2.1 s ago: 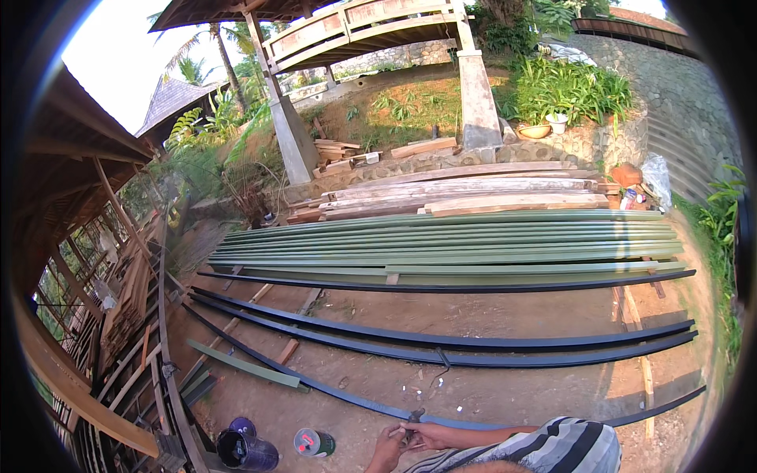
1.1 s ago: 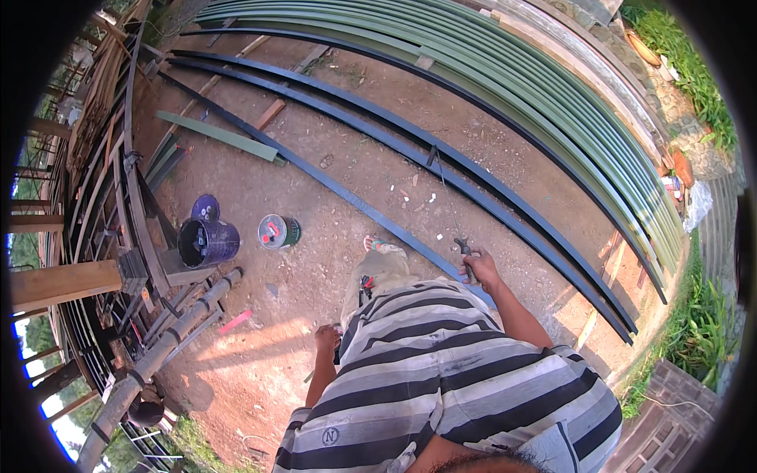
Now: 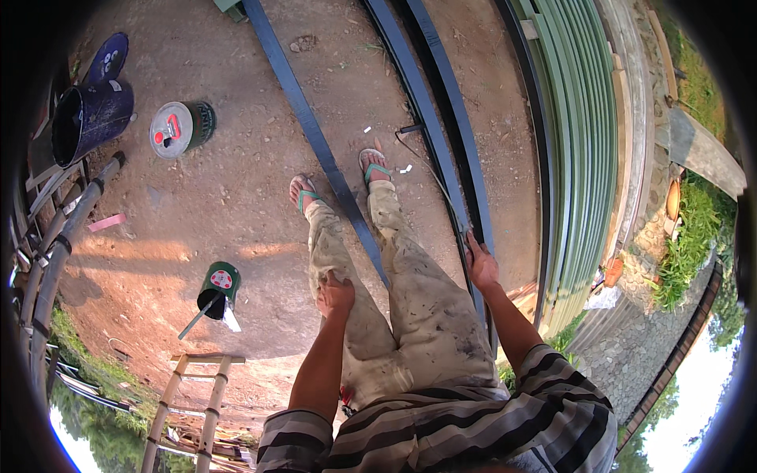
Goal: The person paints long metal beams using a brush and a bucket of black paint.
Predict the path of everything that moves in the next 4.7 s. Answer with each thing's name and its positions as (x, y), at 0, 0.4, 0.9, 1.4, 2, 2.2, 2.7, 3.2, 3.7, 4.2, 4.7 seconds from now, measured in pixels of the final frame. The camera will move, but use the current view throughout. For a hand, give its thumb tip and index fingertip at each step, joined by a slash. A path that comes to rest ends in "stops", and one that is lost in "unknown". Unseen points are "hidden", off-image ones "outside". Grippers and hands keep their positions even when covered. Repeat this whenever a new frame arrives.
long-handled paint roller: (440, 187) (425, 140) (434, 161) (391, 48) (378, 35) (362, 10) (369, 4) (446, 47) (445, 55) (433, 32) (377, 18)
left hand: (347, 278)/(328, 268) (353, 272)/(337, 267) (357, 270)/(339, 265) (359, 270)/(341, 266) (338, 246)/(323, 243) (324, 231)/(312, 230) (323, 205)/(312, 212) (306, 194)/(297, 201) (306, 193)/(299, 201) (318, 201)/(310, 208) (315, 186)/(309, 187)
right hand: (467, 250)/(470, 229) (455, 204)/(454, 184) (467, 226)/(466, 207) (429, 100)/(425, 82) (415, 83)/(412, 66) (398, 51)/(395, 34) (414, 58)/(409, 39) (489, 116)/(487, 98) (482, 102)/(480, 91) (477, 93)/(473, 85) (428, 74)/(424, 57)

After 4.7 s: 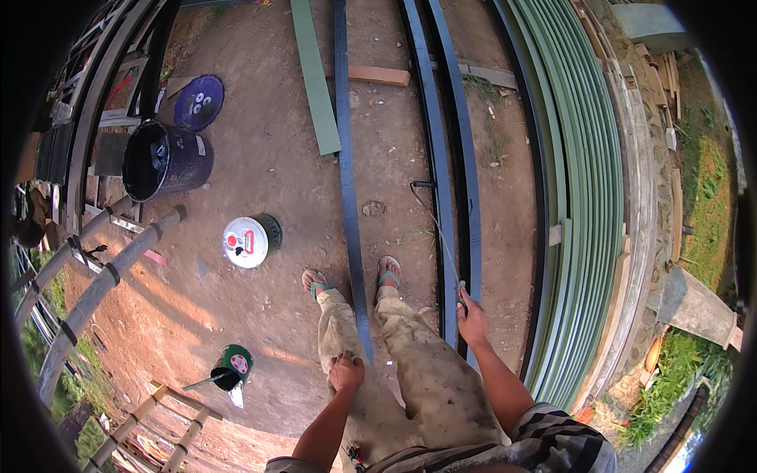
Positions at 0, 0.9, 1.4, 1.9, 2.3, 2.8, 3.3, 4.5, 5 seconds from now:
long-handled paint roller: (442, 240) (429, 117) (416, 68) (400, 44) (396, 9) outside outside (404, 28) outside
left hand: (357, 359)/(351, 354) (351, 317)/(344, 315) (343, 230)/(340, 228) (269, 189)/(275, 186) (232, 207)/(238, 210) (253, 130)/(256, 137) (289, 46)/(290, 53) (245, 36)/(245, 43) (293, 28)/(294, 33)
right hand: (461, 306)/(463, 289) (453, 162)/(452, 150) (438, 108)/(438, 98) (419, 74)/(422, 67) (409, 28)/(411, 23) (411, 9)/(411, 6) outside (372, 60)/(380, 67) (379, 22)/(386, 32)

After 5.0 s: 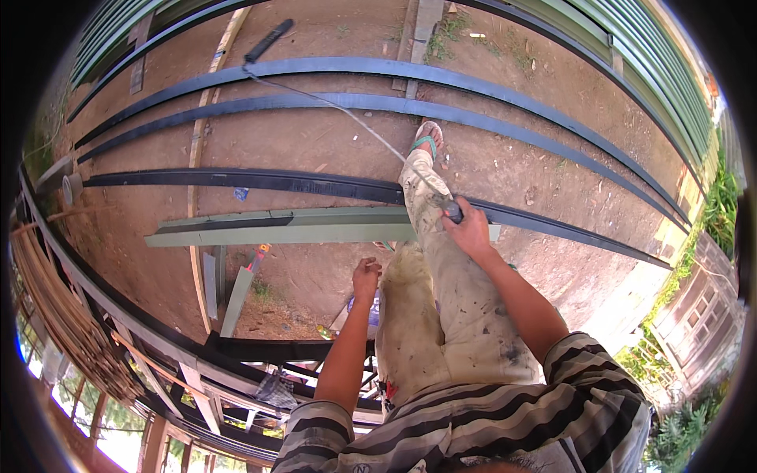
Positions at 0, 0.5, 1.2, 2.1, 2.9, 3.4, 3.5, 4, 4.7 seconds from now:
long-handled paint roller: (361, 124) (357, 86) (399, 60) (515, 80) (585, 345) (566, 377) (559, 348) (560, 321) (578, 315)
long metal beam, black and green: (402, 105) (412, 96) (439, 107) (525, 121) (512, 130) (623, 200) stops
left hand: (375, 263)/(375, 257) (376, 107)/(368, 95) (339, 212)/(336, 202) (466, 120)/(463, 103) (475, 107)/(455, 98) (460, 219)/(463, 198) (432, 238)/(432, 217) (499, 250)/(489, 242) (524, 226)/(514, 223)
right hand: (441, 213)/(451, 204) (402, 174)/(412, 177) (401, 187)/(411, 195) (497, 164)/(499, 174) (538, 351)/(536, 355) (512, 383)/(508, 388) (509, 371)/(506, 376) (535, 335)/(533, 338) (554, 323)/(552, 324)

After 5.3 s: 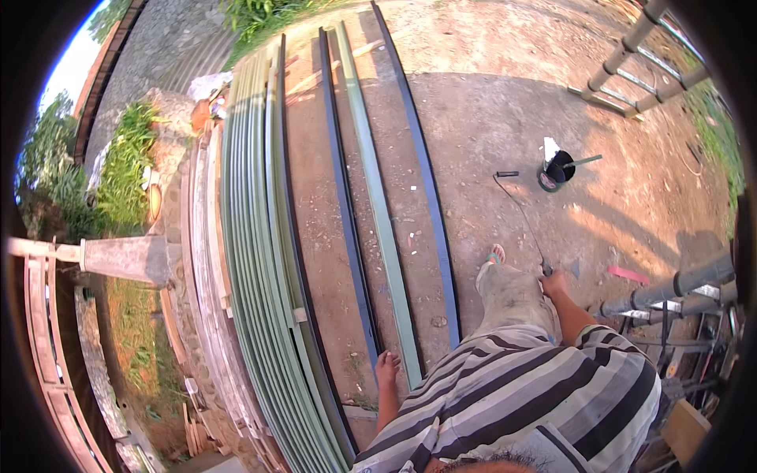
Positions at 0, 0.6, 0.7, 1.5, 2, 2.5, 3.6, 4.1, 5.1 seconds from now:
long-handled paint roller: (525, 220) (565, 203) (577, 203) (578, 177) (583, 170) (602, 154) (521, 33) outside outside
green can of black paint with stir stick: (556, 170) (556, 170) (556, 170) (556, 170) (556, 170) (568, 169) (501, 63) (462, 14) outside
left hand: (395, 349)/(395, 346) (411, 271)/(412, 274) (412, 260)/(413, 264) (399, 181)/(399, 186) (410, 130)/(407, 138) (426, 158)/(420, 163) (436, 149)/(439, 158) (399, 49)/(400, 56) (438, 35)/(443, 40)
right hand: (549, 280)/(558, 281) (565, 256)/(573, 262) (568, 247)/(574, 255) (571, 190)/(569, 198) (582, 175)/(581, 181) (611, 161)/(608, 167) (546, 33)/(544, 40) outside outside

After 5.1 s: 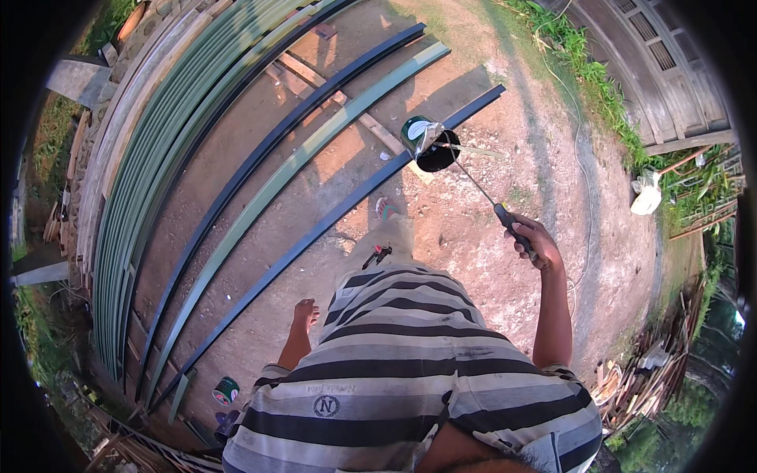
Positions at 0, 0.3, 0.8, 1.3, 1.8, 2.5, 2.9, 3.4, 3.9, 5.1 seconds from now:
long-handled paint roller: (478, 187) (450, 149) (376, 142) (341, 163) (348, 157) (341, 153) (338, 145) (337, 153) (337, 152) (333, 99)
green can of black paint with stir stick: (431, 144) (393, 135) (350, 164) (332, 179) stops
left hand: (312, 296)/(315, 298) (313, 237)/(314, 237) (371, 317)/(372, 317) (442, 301)/(442, 302) (369, 284)/(369, 283) (490, 186)/(488, 192) (469, 207)/(470, 215) (472, 224)/(472, 230) (469, 224)/(469, 229) (440, 209)/(439, 215)
right hand: (515, 223)/(507, 216) (493, 168)/(485, 165) (393, 140)/(395, 142) (364, 153)/(363, 156) (363, 150)/(361, 147) (357, 134)/(356, 135) (351, 134)/(346, 137) (347, 142)/(345, 144) (353, 139)/(349, 142) (357, 72)/(348, 77)

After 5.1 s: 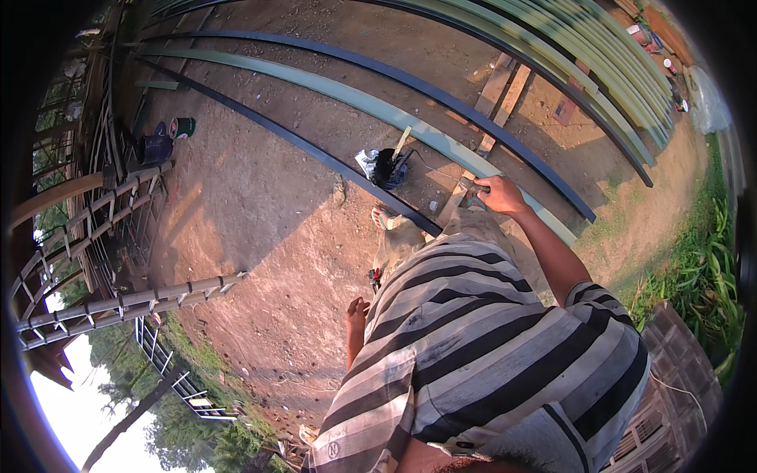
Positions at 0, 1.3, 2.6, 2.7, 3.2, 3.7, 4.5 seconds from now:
long-handled paint roller: (442, 173) (501, 198) (536, 219) (537, 218) (521, 223) (512, 230) (507, 226)
left hand: (361, 299)/(361, 295) (301, 251)/(300, 250) (411, 198)/(408, 189) (424, 200)/(419, 190) (469, 237)/(461, 226) (484, 266)/(477, 257) (507, 290)/(501, 284)
right hand: (480, 194)/(476, 181) (510, 239)/(512, 224) (537, 262)/(542, 246) (537, 260)/(540, 246) (536, 270)/(540, 257) (525, 270)/(524, 272) (521, 261)/(522, 264)

